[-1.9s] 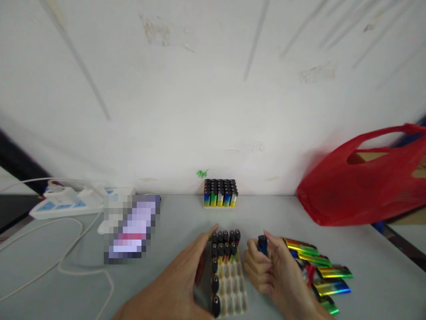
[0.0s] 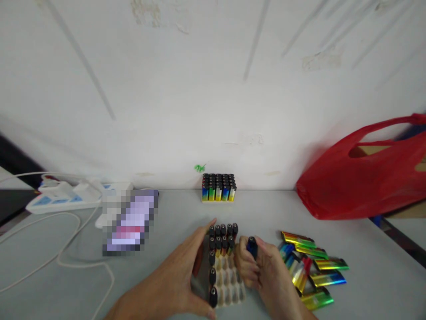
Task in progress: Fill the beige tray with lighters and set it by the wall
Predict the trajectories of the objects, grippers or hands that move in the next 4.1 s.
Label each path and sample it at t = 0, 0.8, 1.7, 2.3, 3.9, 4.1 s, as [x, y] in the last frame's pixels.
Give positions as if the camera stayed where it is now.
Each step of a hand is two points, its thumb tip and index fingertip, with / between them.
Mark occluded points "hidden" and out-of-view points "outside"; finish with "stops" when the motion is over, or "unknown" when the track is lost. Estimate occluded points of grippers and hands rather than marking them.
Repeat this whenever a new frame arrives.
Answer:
blue and gold lighter: [252, 247] [252, 255] [248, 258] [252, 258] [227, 259] [221, 258]
right hand: [252, 237]/[251, 264] [252, 248]/[248, 272] [246, 260]/[250, 285] [255, 251]/[246, 266] [235, 262]/[226, 252] [238, 256]/[231, 250]

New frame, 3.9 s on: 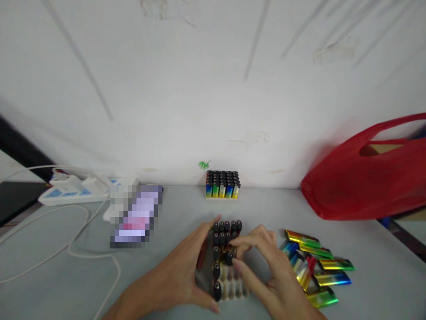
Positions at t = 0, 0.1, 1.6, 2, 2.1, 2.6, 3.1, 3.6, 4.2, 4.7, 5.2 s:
green and gold lighter: [303, 238] [303, 238] [284, 232] [287, 232] [274, 233] [266, 242] [265, 233] [262, 248] [262, 258] [260, 250] [258, 254]
right hand: [238, 258]/[230, 248] [241, 252]/[234, 246] [281, 228]/[285, 220] [273, 220]/[272, 235] [277, 222]/[264, 235] [262, 225]/[259, 239] [257, 234]/[257, 245] [265, 242]/[262, 270] [264, 250]/[267, 289] [254, 251]/[259, 275] [258, 249]/[260, 284]

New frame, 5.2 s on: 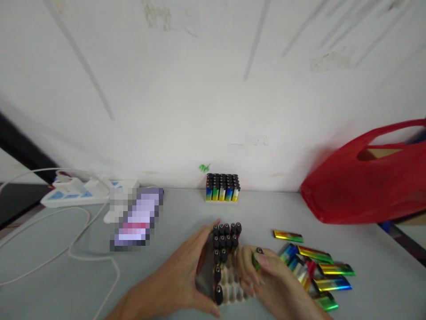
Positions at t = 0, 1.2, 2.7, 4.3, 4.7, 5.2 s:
green and gold lighter: [258, 258] [246, 259] [230, 255] stops
green and gold lighter: [288, 236] [288, 236] [285, 233] [257, 231] [264, 237] [269, 237]
left hand: outside/[221, 223] outside/[221, 223] outside/[222, 223] stops
right hand: [257, 253]/[259, 288] [245, 261]/[230, 268] [278, 237]/[280, 234] [258, 232]/[256, 229] [260, 229]/[268, 238] [259, 230]/[259, 241]

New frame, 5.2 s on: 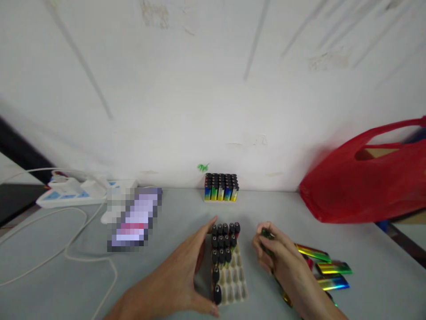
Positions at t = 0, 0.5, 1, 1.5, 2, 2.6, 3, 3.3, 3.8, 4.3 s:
green and gold lighter: [267, 236] [272, 236] [267, 239] [265, 251] [268, 253] [267, 257] [259, 257] [259, 253] [251, 249] [239, 264]
right hand: [257, 229]/[258, 240] [272, 223]/[274, 255] [268, 225]/[267, 256] [262, 238]/[268, 277] [263, 242]/[275, 276] [262, 245]/[272, 280] [253, 251]/[264, 282] [251, 246]/[263, 275] [247, 254]/[240, 255] [239, 275]/[227, 263]

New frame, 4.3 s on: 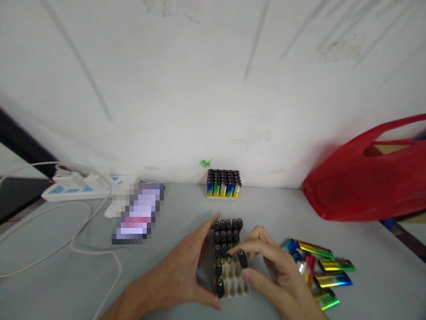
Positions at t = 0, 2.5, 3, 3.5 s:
green and gold lighter: [241, 260] [228, 268] stops
green and gold lighter: [337, 265] [335, 265] [360, 228] [272, 218]
right hand: [241, 270]/[229, 258] [350, 269]/[366, 259] [368, 213]/[368, 210] [266, 203]/[257, 206]

